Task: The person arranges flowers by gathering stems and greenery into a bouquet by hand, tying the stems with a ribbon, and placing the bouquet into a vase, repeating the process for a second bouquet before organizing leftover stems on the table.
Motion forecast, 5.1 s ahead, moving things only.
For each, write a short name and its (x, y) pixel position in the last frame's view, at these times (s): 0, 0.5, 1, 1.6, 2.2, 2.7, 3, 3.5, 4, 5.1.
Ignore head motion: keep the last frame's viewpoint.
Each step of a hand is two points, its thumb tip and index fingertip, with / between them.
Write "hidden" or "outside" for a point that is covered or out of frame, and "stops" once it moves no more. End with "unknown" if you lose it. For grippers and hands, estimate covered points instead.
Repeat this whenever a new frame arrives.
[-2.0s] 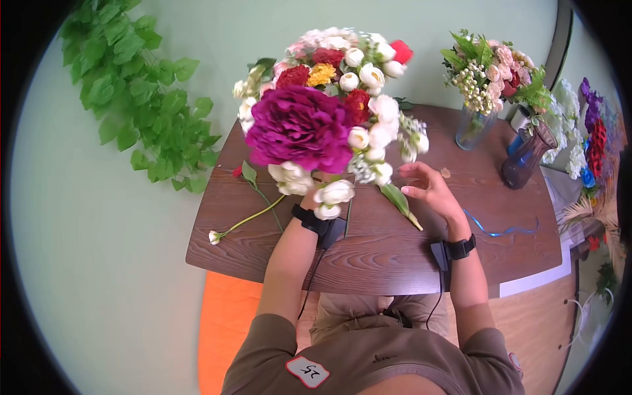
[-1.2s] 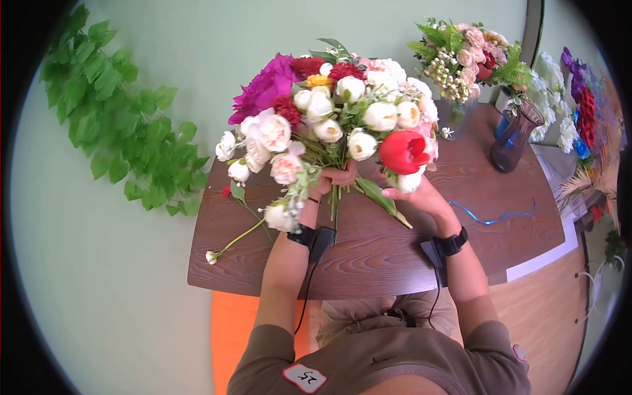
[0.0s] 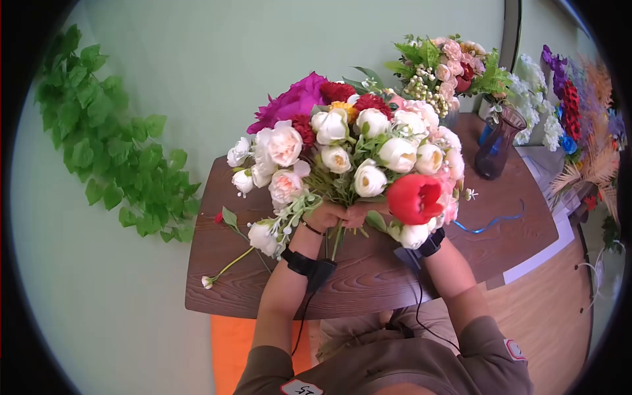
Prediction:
mixed bouquet with large magenta peony: (346, 163) (361, 164) (363, 163) (366, 154) (362, 164) (371, 153) (366, 168) (366, 194) (383, 214) (358, 176)
left hand: (352, 211)/(361, 209) (355, 206)/(359, 187) (319, 216)/(331, 203) (312, 203)/(324, 171) (349, 204)/(339, 178) (332, 162)/(335, 187) (336, 171)/(332, 185) (347, 216)/(347, 208) (362, 215)/(361, 206) (366, 222)/(366, 211)
right hand: (373, 200)/(367, 175) (381, 195)/(374, 171) (377, 195)/(369, 170) (375, 194)/(368, 168) (369, 202)/(361, 177) (373, 199)/(364, 174) (376, 211)/(367, 185) (399, 238)/(391, 210) (408, 245)/(399, 217) (366, 235)/(358, 207)

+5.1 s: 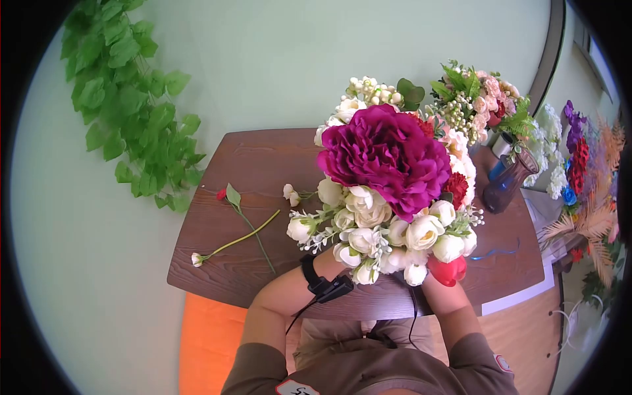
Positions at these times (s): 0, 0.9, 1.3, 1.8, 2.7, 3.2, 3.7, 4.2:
mixed bouquet with large magenta peony: (390, 183) (426, 161) (414, 163) (416, 157) (417, 145) (410, 149) (407, 141) (402, 145)
left hand: (393, 229)/(392, 218) (397, 198)/(379, 168) (396, 195)/(386, 182) (378, 182)/(371, 171) (379, 178)/(380, 183) (362, 176)/(366, 181) (341, 171)/(350, 171) (336, 162)/(342, 165)
right hand: (386, 242)/(380, 212) (391, 208)/(388, 181) (385, 209)/(382, 184) (375, 212)/(377, 184) (397, 197)/(381, 186) (392, 190)/(385, 176) (400, 180)/(390, 181) (389, 191)/(379, 179)

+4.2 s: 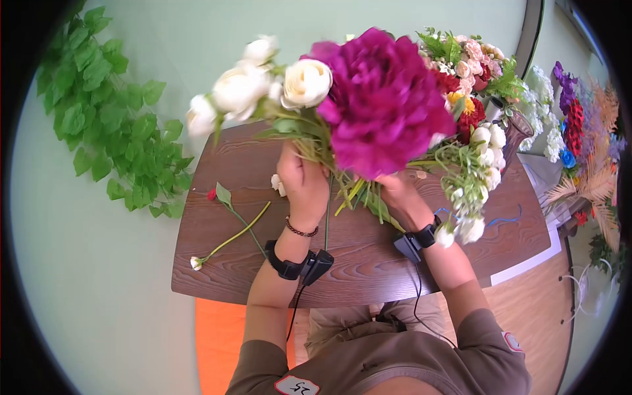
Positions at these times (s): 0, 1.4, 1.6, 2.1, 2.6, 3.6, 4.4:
mixed bouquet with large magenta peony: (380, 118) (380, 136) (378, 138) (390, 146) (396, 149) (400, 160) (396, 183)
left hand: (309, 146)/(316, 148) (359, 163)/(354, 156) (364, 163)/(357, 154) (359, 181)/(351, 157) (344, 182)/(336, 166) (367, 194)/(372, 176) (365, 172)/(368, 155)
right hand: (373, 169)/(363, 157) (355, 180)/(358, 163) (353, 184)/(354, 172) (361, 198)/(364, 186) (371, 201)/(372, 185) (376, 193)/(375, 174) (384, 210)/(381, 189)

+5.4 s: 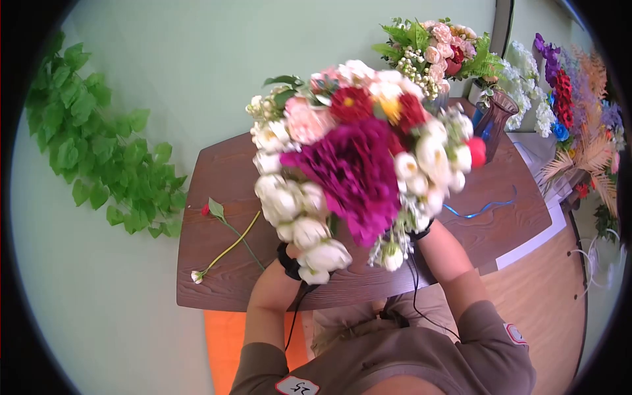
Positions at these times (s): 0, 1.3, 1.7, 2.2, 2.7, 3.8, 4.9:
mixed bouquet with large magenta peony: (355, 163) (309, 126) (304, 128) (298, 132) (303, 134) (303, 136) (348, 136)
thin blue ribbon: (479, 213) (479, 213) (479, 213) (479, 213) (463, 218) (378, 198) (276, 204)
left hand: (322, 165)/(325, 150) (343, 165)/(339, 153) (341, 165)/(338, 162) (333, 163)/(333, 162) (332, 161)/(331, 159) (337, 168)/(336, 161) (368, 197)/(348, 168)

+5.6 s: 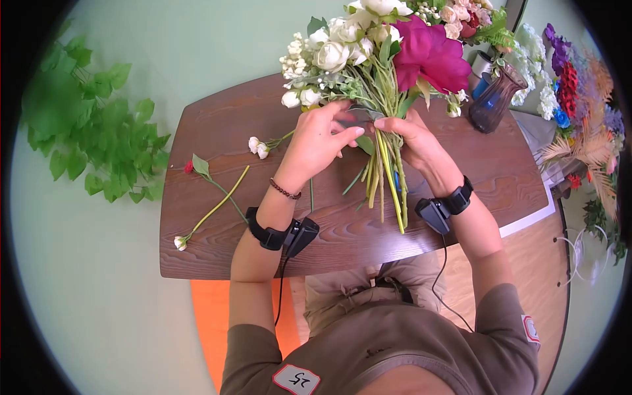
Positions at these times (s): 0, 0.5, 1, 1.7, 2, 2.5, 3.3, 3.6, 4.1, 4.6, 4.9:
mixed bouquet with large magenta peony: (380, 79) (378, 87) (364, 105) (364, 103) (366, 95) (349, 94) (359, 94) (366, 100) (382, 105) (370, 107) (371, 105)
thin blue ribbon: (373, 118) (363, 132) (372, 148) (373, 142) (395, 137) (376, 145) (389, 141) (397, 141) (393, 136) (378, 140) (379, 142)
left hand: (361, 129)/(354, 114) (354, 130)/(354, 132) (364, 137)/(364, 137) (409, 166)/(409, 161) (372, 159)/(365, 168) (359, 123)/(376, 120) (359, 128)/(366, 129) (363, 133)/(369, 137) (371, 142)/(366, 150) (367, 138)/(359, 150) (368, 131)/(366, 141)
right hand: (378, 125)/(373, 110) (376, 132)/(376, 113) (361, 147)/(364, 142) (369, 130)/(367, 137) (380, 123)/(378, 141) (376, 127)/(354, 147) (382, 127)/(371, 143) (368, 147)/(368, 144) (380, 138)/(383, 130) (368, 139)/(380, 133) (372, 141)/(380, 136)

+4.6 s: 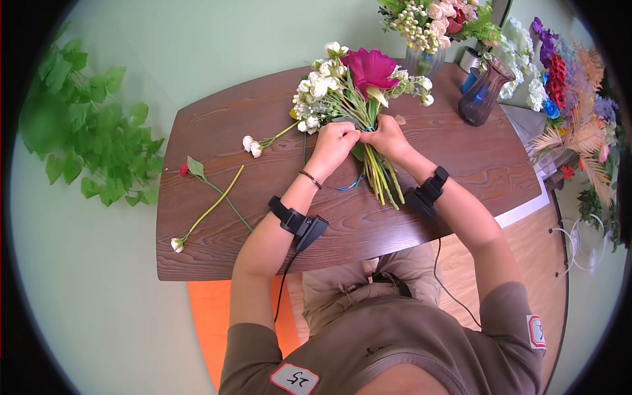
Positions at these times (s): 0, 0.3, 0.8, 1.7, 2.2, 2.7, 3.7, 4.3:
thin blue ribbon: (368, 129) (372, 130) (368, 132) (378, 139) (383, 148) (383, 147) (375, 120) (374, 128)
left hand: (358, 133)/(351, 145) (359, 125)/(357, 136) (358, 125)/(354, 138) (368, 128)/(370, 139) (371, 133)/(371, 141) (369, 132)/(370, 141) (371, 130)/(370, 130) (372, 129)/(368, 128)
right hand: (360, 135)/(370, 129) (363, 137)/(371, 132) (356, 138)/(367, 133) (385, 144)/(385, 150) (390, 145)/(389, 149) (391, 145)/(392, 152) (381, 117)/(372, 122) (365, 137)/(365, 132)

